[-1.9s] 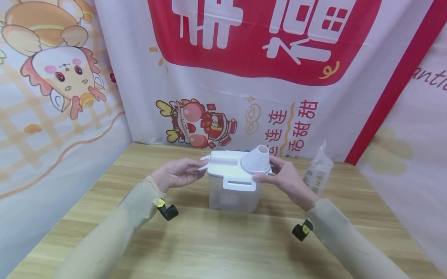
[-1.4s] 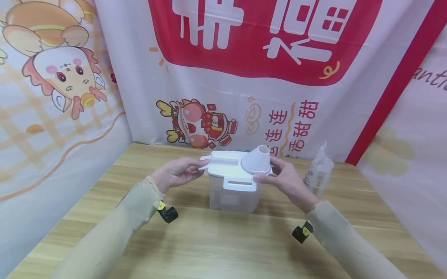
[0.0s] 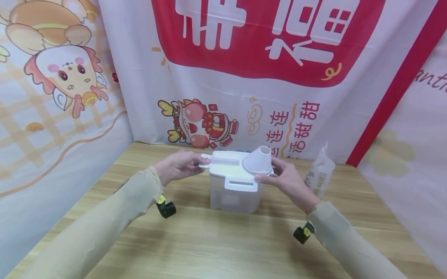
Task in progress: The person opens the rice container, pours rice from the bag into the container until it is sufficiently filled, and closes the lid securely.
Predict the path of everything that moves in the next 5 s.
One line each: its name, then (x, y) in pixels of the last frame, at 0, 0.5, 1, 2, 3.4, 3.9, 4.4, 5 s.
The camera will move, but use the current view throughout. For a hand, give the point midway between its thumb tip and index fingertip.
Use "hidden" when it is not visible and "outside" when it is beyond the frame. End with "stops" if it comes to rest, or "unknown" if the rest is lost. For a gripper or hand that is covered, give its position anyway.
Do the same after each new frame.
left hand: (205, 159) (206, 159) (205, 159) (223, 158) stops
right hand: (255, 165) (255, 165) (255, 166) (255, 165) (267, 163) stops

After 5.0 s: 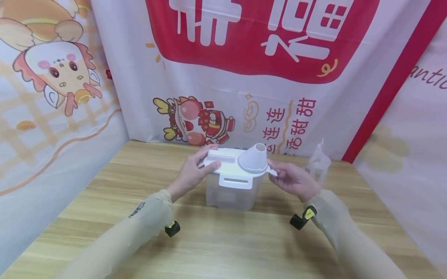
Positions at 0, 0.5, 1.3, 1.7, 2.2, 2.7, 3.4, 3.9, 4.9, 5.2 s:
white container lid with funnel cup: (236, 164) (236, 163) (236, 163) (236, 164) (236, 164) (236, 164) (235, 164) (235, 164) (231, 152) (227, 145)
left hand: (216, 153) (215, 153) (215, 154) (216, 154) (216, 154) (217, 154) (226, 153) (227, 155) (221, 142) (215, 136)
right hand: (264, 159) (264, 160) (264, 161) (270, 163) (254, 177) (247, 177) (245, 176) (247, 178) (243, 180) (244, 180)

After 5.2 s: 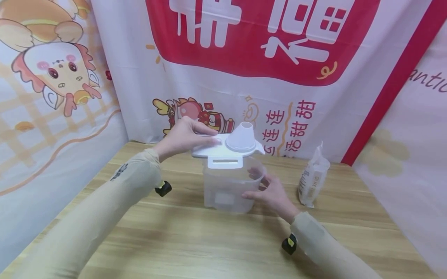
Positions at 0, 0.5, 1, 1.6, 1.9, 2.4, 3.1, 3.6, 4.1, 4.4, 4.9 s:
white container lid with funnel cup: (226, 146) (205, 142) (175, 148) (158, 166) (156, 169) (152, 171) (149, 175) stops
left hand: (214, 138) (190, 134) (163, 142) (147, 161) (144, 163) (140, 165) (140, 169) (141, 172) (147, 148) (185, 154) (210, 160)

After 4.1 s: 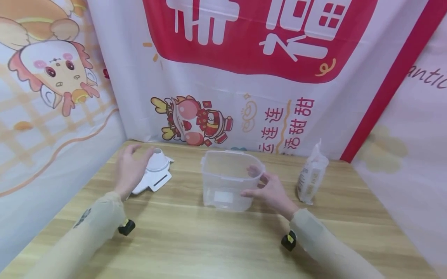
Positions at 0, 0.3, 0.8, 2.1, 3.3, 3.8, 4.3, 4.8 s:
left hand: (145, 147) (183, 153) (209, 158) (215, 168) (215, 168) (214, 168) (214, 168) (210, 168)
right hand: (242, 180) (242, 180) (242, 180) (249, 176) (316, 165) (309, 178) stops

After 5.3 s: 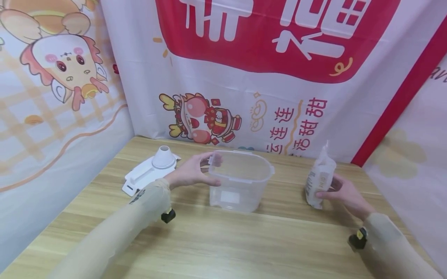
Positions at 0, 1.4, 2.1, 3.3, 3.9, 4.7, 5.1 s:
white plastic rice bag: (320, 178) (310, 181) (300, 179) (291, 172) (290, 170) (287, 165) (285, 164)
right hand: (314, 183) (303, 185) (294, 180) (288, 178) (288, 174) (285, 168) (283, 167)

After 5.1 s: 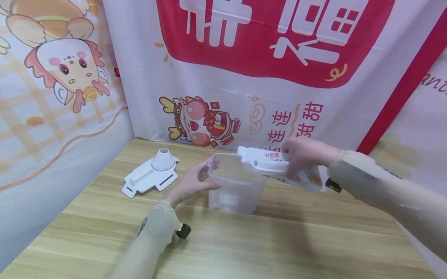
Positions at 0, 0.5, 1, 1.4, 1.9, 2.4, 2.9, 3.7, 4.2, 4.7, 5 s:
white plastic rice bag: (282, 166) (279, 165) (275, 163) (275, 164) (273, 163) (272, 163) stops
right hand: (281, 169) (282, 168) (280, 166) (279, 165) (276, 163) stops

